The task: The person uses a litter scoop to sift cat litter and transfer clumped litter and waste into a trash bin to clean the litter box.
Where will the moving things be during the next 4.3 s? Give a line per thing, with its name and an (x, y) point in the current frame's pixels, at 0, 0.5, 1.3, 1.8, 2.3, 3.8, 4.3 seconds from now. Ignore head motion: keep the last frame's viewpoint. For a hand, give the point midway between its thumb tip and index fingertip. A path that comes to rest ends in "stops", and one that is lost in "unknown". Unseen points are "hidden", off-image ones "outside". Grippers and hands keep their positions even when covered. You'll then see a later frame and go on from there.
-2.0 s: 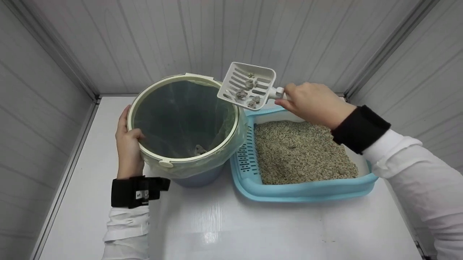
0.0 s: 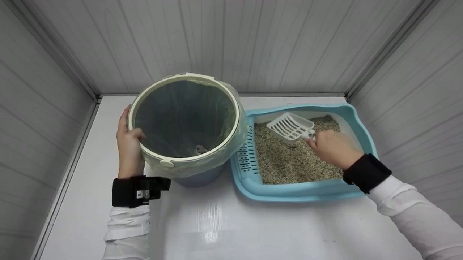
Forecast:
white slotted litter scoop: hidden (301, 154) (298, 148) (302, 142) (305, 135) (290, 115) (256, 94)

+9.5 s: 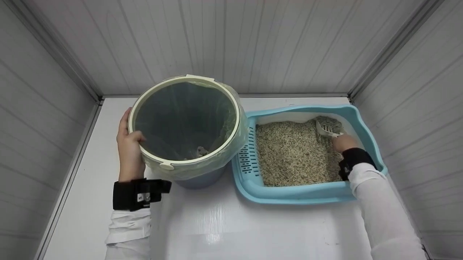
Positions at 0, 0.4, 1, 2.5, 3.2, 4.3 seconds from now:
white slotted litter scoop: (329, 129) (333, 127) (313, 128) (322, 127) (323, 130) (258, 89)
right hand: (330, 141) (334, 144) (321, 146) (331, 156) (337, 159) (289, 109)

